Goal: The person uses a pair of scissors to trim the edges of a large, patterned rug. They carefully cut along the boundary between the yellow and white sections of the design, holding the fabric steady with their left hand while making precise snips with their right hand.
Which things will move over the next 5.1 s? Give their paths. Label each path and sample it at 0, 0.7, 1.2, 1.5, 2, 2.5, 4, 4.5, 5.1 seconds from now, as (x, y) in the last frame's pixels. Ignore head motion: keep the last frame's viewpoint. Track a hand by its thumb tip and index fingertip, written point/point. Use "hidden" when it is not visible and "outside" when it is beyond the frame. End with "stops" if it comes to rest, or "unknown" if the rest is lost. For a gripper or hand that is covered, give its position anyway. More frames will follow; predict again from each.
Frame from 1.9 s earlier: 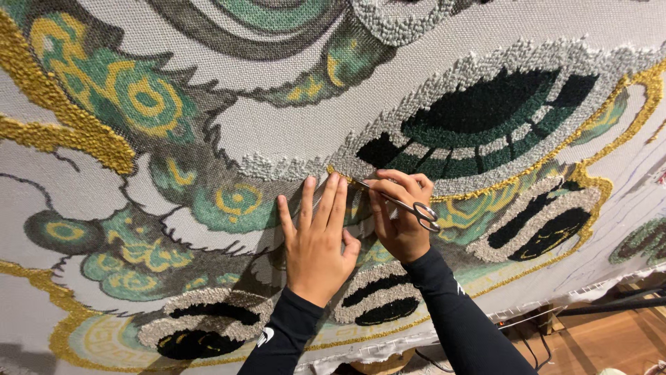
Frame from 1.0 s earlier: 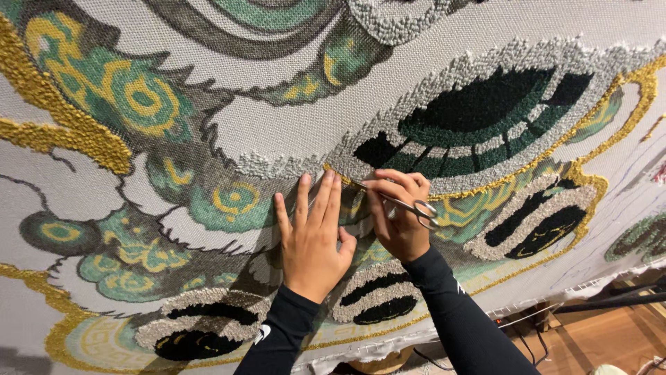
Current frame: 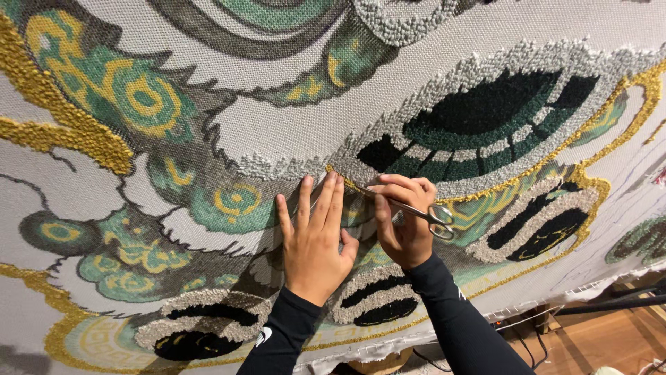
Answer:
small metal scissors: (411, 209) (400, 205) (393, 203) (410, 207) (409, 204) (468, 205) (419, 217) (408, 213) (416, 216)
left hand: (343, 233)/(338, 180) (341, 232)/(338, 180) (345, 235)/(339, 183) (343, 234)/(338, 182) (342, 234)/(336, 180) (350, 242)/(340, 197) (351, 241)/(352, 199) stops
right hand: (379, 196)/(378, 190) (369, 190)/(368, 182) (365, 191)/(364, 181) (373, 192)/(373, 185) (373, 192)/(371, 184) (439, 196)/(434, 190) (385, 205)/(385, 196) (377, 201)/(377, 192) (379, 202)/(379, 194)

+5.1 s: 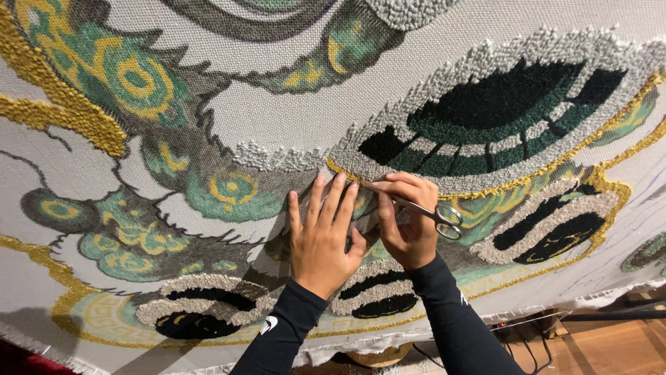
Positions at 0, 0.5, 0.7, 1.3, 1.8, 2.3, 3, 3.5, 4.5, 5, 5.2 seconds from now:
small metal scissors: (418, 209) (403, 201) (417, 208) (412, 206) (416, 208) (408, 203) (413, 206) (412, 207) (419, 209) stops

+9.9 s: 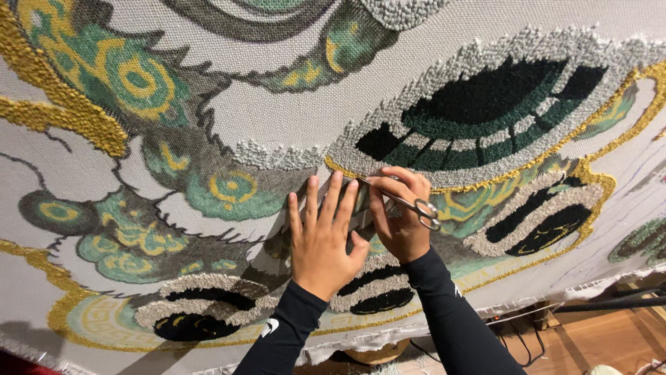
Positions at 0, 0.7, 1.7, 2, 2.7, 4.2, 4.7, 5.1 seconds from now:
small metal scissors: (404, 203) (407, 203) (402, 204) (416, 209) (408, 204) (419, 207) (424, 209) (411, 206)
right hand: (373, 191)/(375, 182) (377, 192)/(377, 182) (373, 192)/(374, 182) (382, 198)/(382, 187) (377, 193)/(376, 184) (386, 194)/(385, 185) (391, 197)/(392, 189) (383, 193)/(383, 183)

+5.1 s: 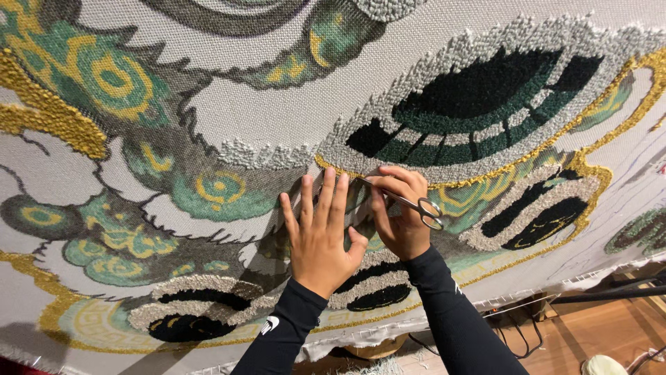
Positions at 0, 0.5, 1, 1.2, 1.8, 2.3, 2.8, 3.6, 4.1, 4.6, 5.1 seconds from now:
small metal scissors: (405, 202) (426, 209) (411, 199) (404, 198) (406, 196) (413, 199) (416, 198) (421, 199) (413, 196) stops
right hand: (376, 189)/(375, 179) (390, 196)/(389, 186) (380, 188)/(382, 177) (377, 188)/(378, 176) (379, 186)/(381, 174) (383, 189)/(385, 176) (384, 188)/(384, 177) (387, 188)/(387, 178) (382, 187)/(382, 176) stops

